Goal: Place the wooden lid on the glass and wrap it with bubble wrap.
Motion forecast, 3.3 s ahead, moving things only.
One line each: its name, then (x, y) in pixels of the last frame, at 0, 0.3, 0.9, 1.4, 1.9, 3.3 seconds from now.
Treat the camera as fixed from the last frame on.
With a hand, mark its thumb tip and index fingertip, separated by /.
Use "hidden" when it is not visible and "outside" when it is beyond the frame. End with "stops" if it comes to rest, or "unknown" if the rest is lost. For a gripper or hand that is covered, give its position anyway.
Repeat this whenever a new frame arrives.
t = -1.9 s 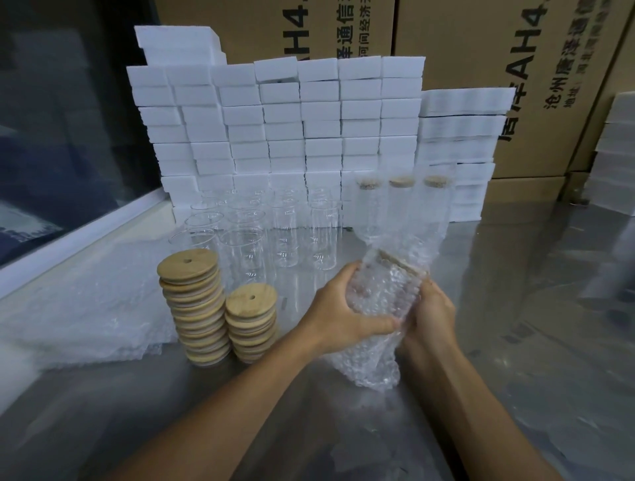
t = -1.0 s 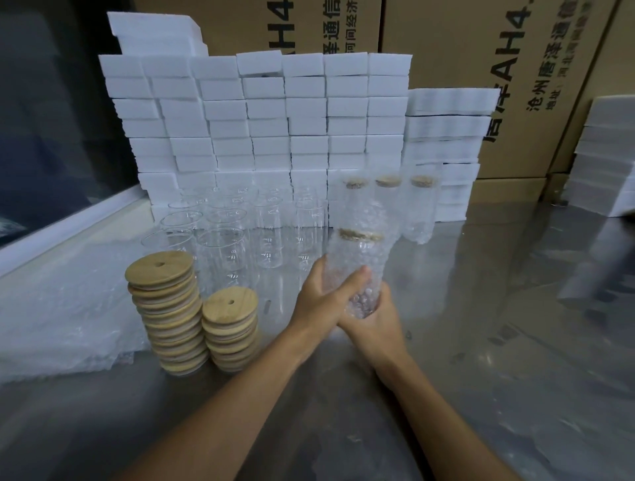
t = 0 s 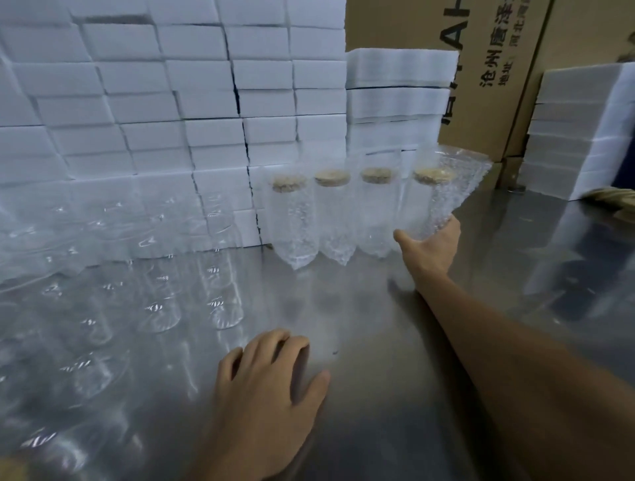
bubble-wrapped glass with wooden lid: (432, 206) (422, 202) (423, 202) (421, 209) (423, 216) (423, 216)
left hand: (328, 369)/(312, 331) (326, 379)/(316, 328) (328, 369)/(313, 328) (328, 367)/(309, 348) (291, 398)/(283, 379) (206, 412)/(179, 381)
right hand: (398, 228)/(445, 214) (396, 224)/(435, 208) (395, 228)/(443, 211) (388, 250)/(430, 230) (273, 332)/(308, 290) (188, 308)/(249, 273)

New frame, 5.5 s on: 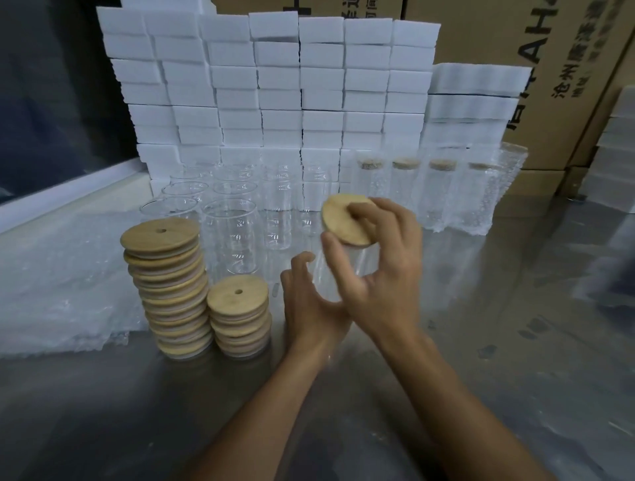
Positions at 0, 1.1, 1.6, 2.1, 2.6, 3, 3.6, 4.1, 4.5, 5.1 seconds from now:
clear drinking glass: (342, 266) (362, 274) (372, 273) (357, 269) (356, 270) (356, 269) (360, 262) (387, 238) stops
round wooden lid: (350, 218) (394, 243) (399, 232) (371, 224) (365, 220) (364, 219) (369, 215) (376, 204) stops
bubble wrap bag: hidden hidden hidden hidden hidden (73, 287) (73, 280) (81, 120) outside (344, 200)
left hand: (353, 295)/(318, 250) (365, 313)/(339, 251) (389, 312)/(351, 254) (386, 306)/(356, 260) (356, 236)/(341, 198) (138, 121)/(139, 122) (124, 263)/(115, 274) (81, 126)/(90, 126) (264, 128)/(273, 128) (337, 251)/(349, 244)
right hand: (330, 233)/(348, 212) (393, 229)/(389, 237) (397, 213)/(391, 221) (334, 259)/(355, 228) (326, 275)/(352, 241) (326, 284)/(354, 246) (333, 274)/(370, 240) (364, 251)/(401, 230) (383, 232)/(391, 227) (381, 234)/(379, 247)

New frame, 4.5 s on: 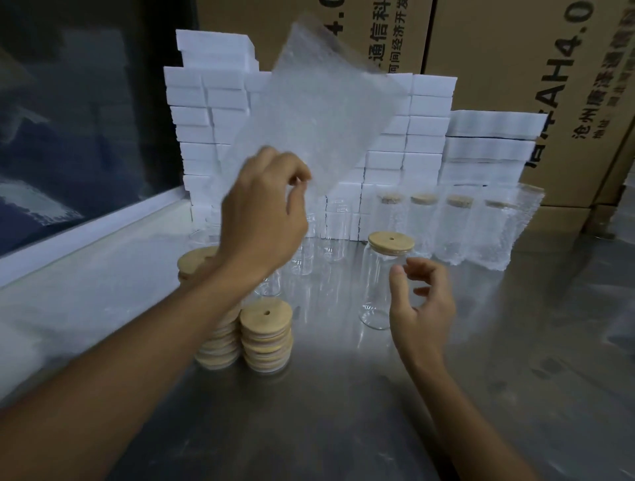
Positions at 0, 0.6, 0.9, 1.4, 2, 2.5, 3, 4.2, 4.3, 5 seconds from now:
clear drinking glass: (383, 286) (383, 286) (383, 286) (383, 286) (383, 286) (383, 286) (415, 269) (393, 268) (392, 270) (368, 281)
round wooden lid: (391, 241) (391, 241) (391, 241) (391, 241) (391, 241) (391, 241) (439, 224) (427, 225) (423, 229) (378, 259)
bubble wrap bag: (313, 114) (362, 239) (359, 280) (352, 287) (351, 304) (347, 296) (347, 300) (345, 291) (344, 289) (341, 276)
left hand: (298, 180)/(305, 179) (355, 282)/(366, 276) (406, 261)/(380, 270) (346, 268)/(351, 268) (356, 272)/(353, 279) (339, 302)/(349, 290) (339, 316)/(341, 273) (335, 306)/(342, 276) (340, 309)/(342, 272) (344, 303)/(336, 266)
right hand: (396, 267)/(405, 262) (395, 268)/(393, 279) (380, 282)/(382, 293) (357, 284)/(354, 288) (364, 283)/(363, 279) (393, 279)/(412, 264) (381, 271)/(414, 259) (380, 272)/(381, 261) (371, 277)/(381, 258) (337, 303)/(361, 264)

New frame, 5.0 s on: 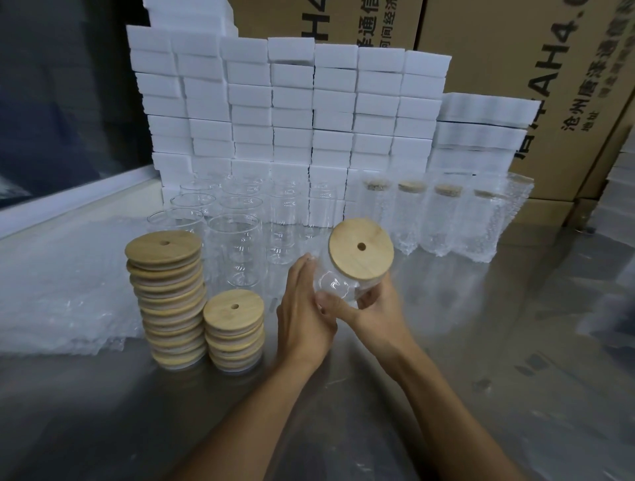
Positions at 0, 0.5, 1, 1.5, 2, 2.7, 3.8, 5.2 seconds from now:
clear drinking glass: (345, 275) (328, 271) (323, 270) (337, 268) (341, 271) (332, 295) (348, 275) (505, 237)
round wooden lid: (361, 248) (347, 275) (359, 273) (372, 271) (350, 261) (320, 240) (357, 235) (515, 205)
bubble wrap bag: (319, 266) (318, 255) (318, 261) (335, 261) (365, 268) (342, 283) (353, 260) (512, 227)
left hand: (324, 296)/(316, 255) (318, 300)/(304, 250) (345, 315)/(359, 251) (349, 285)/(364, 249) (369, 307)/(328, 236) (332, 262)/(322, 257) (365, 282)/(332, 251) (353, 310)/(347, 308)
right hand: (315, 296)/(343, 254) (347, 292)/(336, 262) (347, 297)/(363, 284) (371, 264)/(385, 298) (392, 267)/(389, 268) (366, 266)/(368, 295) (323, 311)/(335, 277) (480, 249)/(525, 252)

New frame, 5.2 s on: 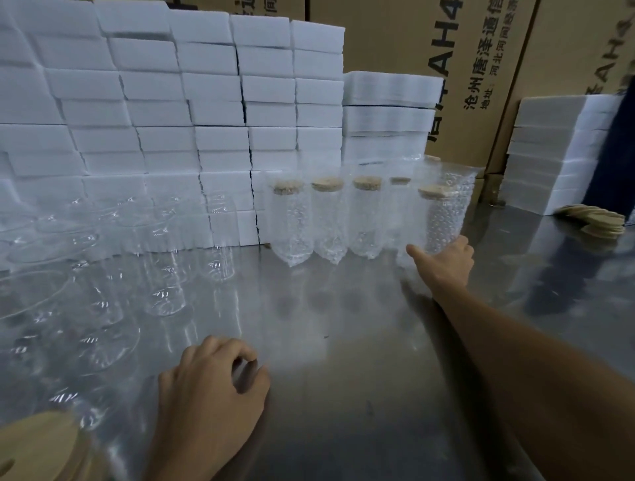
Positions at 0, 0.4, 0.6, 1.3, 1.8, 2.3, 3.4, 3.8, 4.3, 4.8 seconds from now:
clear drinking glass: (217, 239) (217, 239) (217, 239) (217, 239) (216, 240) (219, 262) (144, 407) (113, 415) stops
round wooden lid: (35, 451) (35, 451) (35, 451) (35, 451) (35, 451) (35, 451) (35, 451) outside (112, 420) (221, 369)
left hand: (269, 366)/(258, 368) (267, 365)/(257, 367) (266, 365)/(255, 366) (240, 349)/(235, 352) (234, 349)/(231, 351) (232, 351)/(231, 357) (133, 453)/(131, 379) (115, 438)/(144, 362) (85, 442)/(142, 379) (170, 401)/(117, 337)
right hand: (411, 245)/(455, 240) (406, 247)/(454, 240) (408, 249)/(462, 241) (246, 287)/(272, 273) (193, 267)/(240, 242) (203, 280)/(249, 251) (192, 401)/(239, 338) (191, 397)/(238, 336) (229, 348)/(255, 318) (232, 342)/(224, 355)

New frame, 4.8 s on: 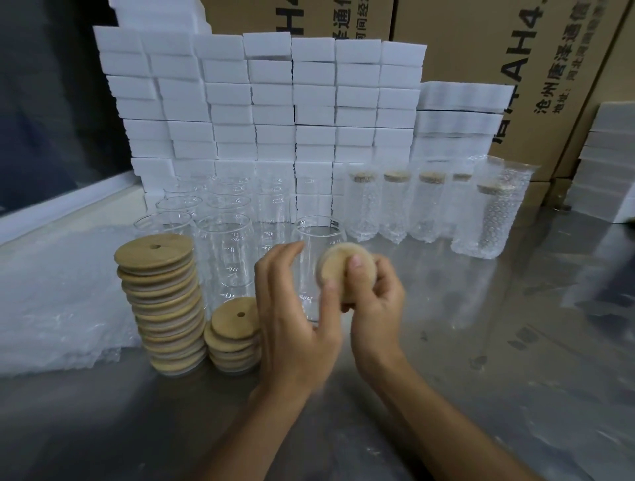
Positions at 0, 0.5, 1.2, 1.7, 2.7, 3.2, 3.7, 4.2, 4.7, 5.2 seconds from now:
clear drinking glass: (317, 263) (324, 270) (353, 288) (353, 311) (337, 280) (335, 273) (329, 278) (338, 267) stops
round wooden lid: (346, 272) (375, 265) (380, 248) (374, 253) (346, 237) (340, 231) (338, 229) (343, 220) stops
bubble wrap bag: hidden hidden hidden hidden hidden hidden (78, 308) (63, 298) (75, 43) (297, 220)
left hand: (327, 277)/(300, 242) (353, 300)/(302, 260) (371, 325)/(335, 251) (390, 331)/(360, 265) (353, 320)/(305, 251) (325, 279)/(311, 240) (138, 167)/(141, 176) (110, 271)/(102, 289) (136, 102)/(146, 113) (340, 265)/(345, 261)
right hand: (355, 256)/(345, 267) (379, 253)/(374, 255) (379, 243)/(373, 234) (376, 244)/(359, 242) (310, 290)/(342, 242) (315, 302)/(343, 252) (313, 304)/(341, 258) (318, 299)/(346, 255) (354, 266)/(371, 249) (364, 260)/(358, 244)

